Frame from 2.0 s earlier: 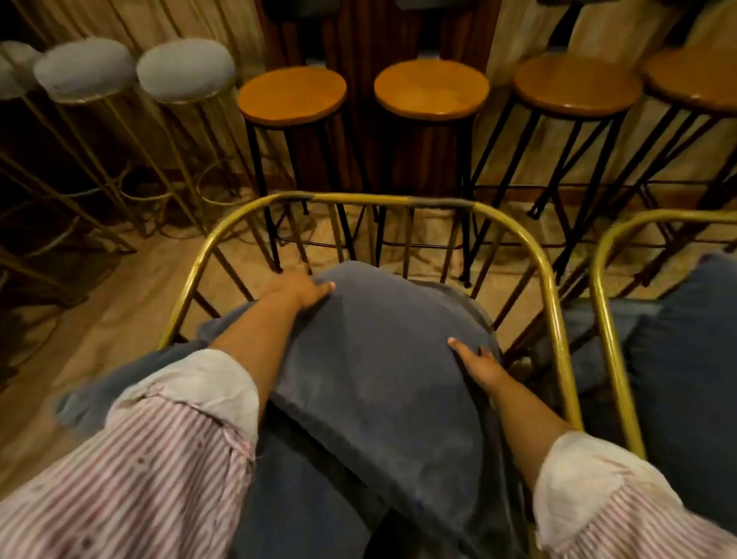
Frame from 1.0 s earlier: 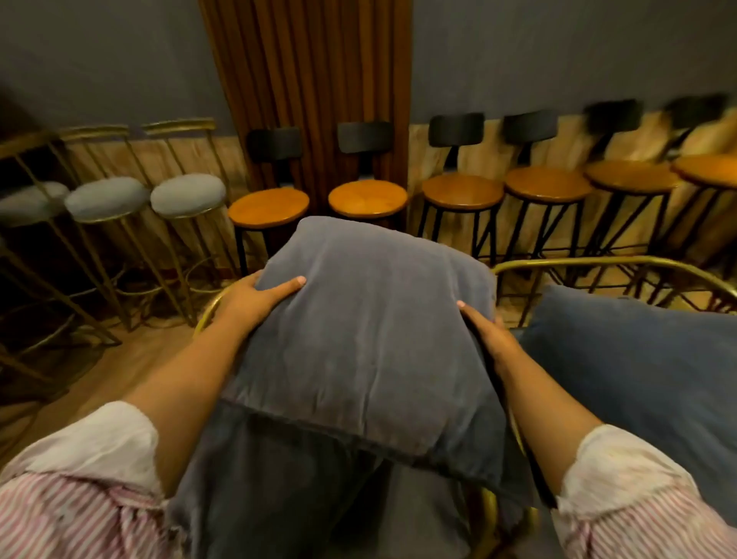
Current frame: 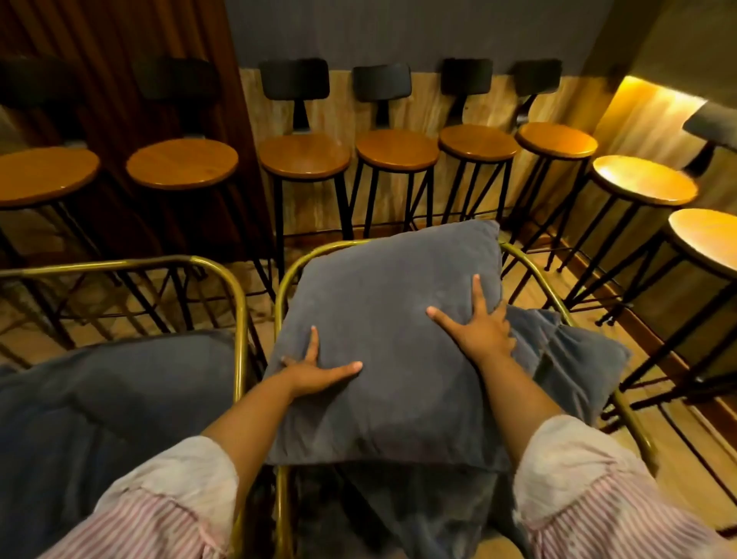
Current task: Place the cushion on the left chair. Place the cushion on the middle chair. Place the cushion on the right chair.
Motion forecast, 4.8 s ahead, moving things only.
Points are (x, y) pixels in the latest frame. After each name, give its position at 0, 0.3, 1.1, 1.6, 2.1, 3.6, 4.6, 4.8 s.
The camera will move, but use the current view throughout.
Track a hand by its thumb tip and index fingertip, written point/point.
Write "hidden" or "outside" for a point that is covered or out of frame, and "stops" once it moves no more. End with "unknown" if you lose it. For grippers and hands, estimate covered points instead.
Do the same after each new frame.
gray-blue velvet cushion: (391, 352) (382, 343) (182, 381) (182, 381) (182, 381) (182, 381) (361, 336) (369, 337)
gray-blue velvet cushion: (75, 444) (75, 444) (75, 444) outside (14, 539) (154, 463) stops
left hand: (361, 361)/(310, 327) (354, 352)/(316, 319) outside outside outside (36, 424)/(32, 406) (313, 297)/(297, 302) (319, 293)/(305, 301)
right hand: (429, 308)/(479, 275) (427, 295)/(473, 271) (59, 425)/(83, 419) outside/(42, 436) outside/(43, 422) (137, 400)/(162, 408) (431, 294)/(492, 281) (445, 299)/(501, 288)

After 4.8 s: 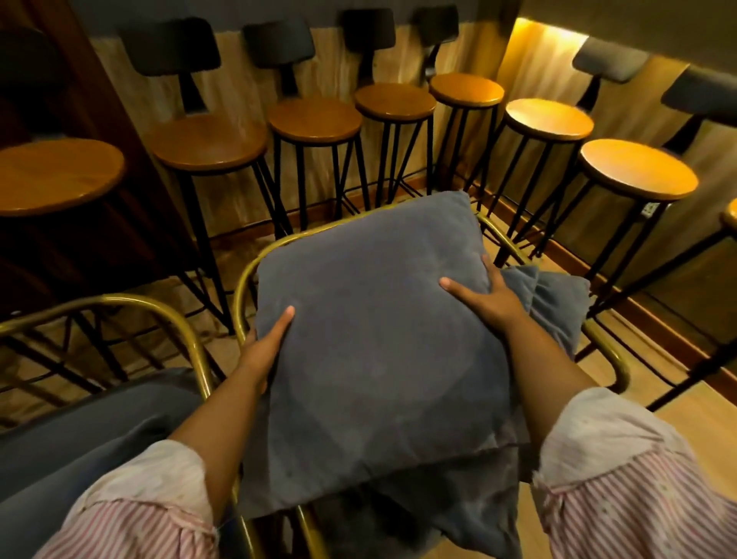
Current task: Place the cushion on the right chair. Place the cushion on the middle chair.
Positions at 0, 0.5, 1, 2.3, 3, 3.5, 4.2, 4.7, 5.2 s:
gray-blue velvet cushion: (380, 346) (266, 321) outside (24, 376) (11, 348) stops
gray-blue velvet cushion: (461, 496) (461, 496) (461, 496) (461, 496) (461, 496) (413, 384) (425, 363) (440, 376) (217, 558)
left hand: (292, 304)/(271, 315) (87, 261)/(63, 268) outside outside (331, 395)/(314, 368) (349, 320)/(330, 312) (359, 295)/(328, 280) (337, 254)/(290, 234) outside
right hand: (441, 277)/(486, 251) (326, 232)/(369, 201) outside/(102, 243) (36, 415)/(75, 379) (425, 371)/(449, 345) (457, 351)/(510, 324) (516, 326)/(551, 311) (606, 269)/(638, 240) (323, 392)/(362, 338)

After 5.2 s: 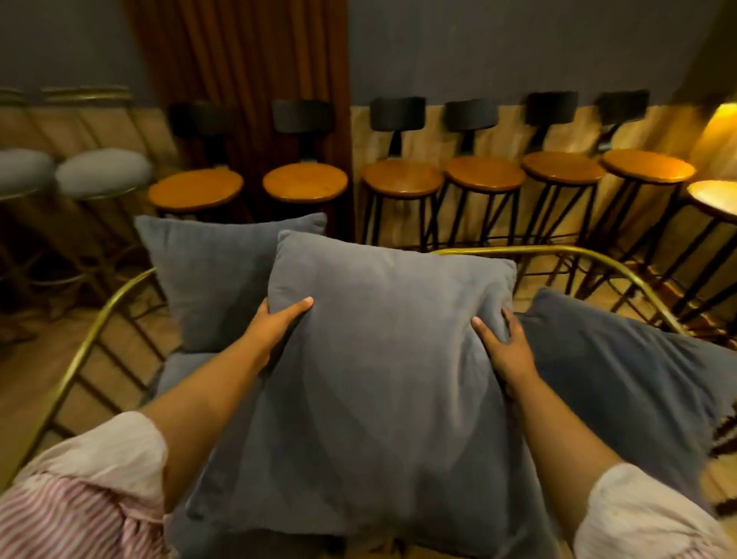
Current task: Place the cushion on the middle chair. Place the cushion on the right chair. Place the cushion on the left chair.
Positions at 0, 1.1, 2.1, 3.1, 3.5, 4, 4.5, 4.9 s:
gray-blue velvet cushion: (380, 398) (244, 441) (358, 358) stops
gray-blue velvet cushion: (628, 386) (628, 386) (628, 386) (561, 391) (527, 418) (516, 445) (524, 397) (524, 397)
left hand: (312, 296)/(287, 291) (222, 358)/(198, 349) (576, 363)/(541, 349) (519, 332)/(491, 331) (507, 371)/(464, 373) (500, 389)/(458, 380) (449, 376)/(426, 367) (247, 373)/(225, 365)
right hand: (473, 316)/(501, 303) (312, 375)/(319, 373) (686, 412)/(710, 424) (654, 375)/(671, 380) (610, 360)/(619, 365) (599, 381)/(623, 383) (479, 373)/(480, 370) (313, 362)/(334, 359)

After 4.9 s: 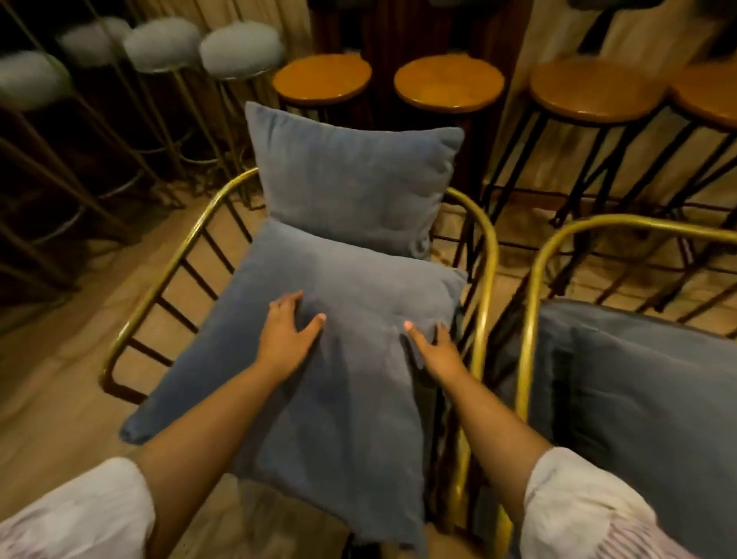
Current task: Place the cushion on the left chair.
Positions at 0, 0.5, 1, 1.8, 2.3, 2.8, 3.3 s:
gray-blue velvet cushion: (328, 369) (304, 357) (312, 343) outside outside outside outside
left hand: (321, 317)/(301, 298) (251, 280)/(226, 286) (230, 247)/(201, 251) outside/(578, 298) outside/(675, 217) outside/(648, 223) (693, 229)/(641, 240)
right hand: (400, 326)/(427, 324) (392, 320)/(436, 318) (411, 277)/(445, 275) outside outside outside outside

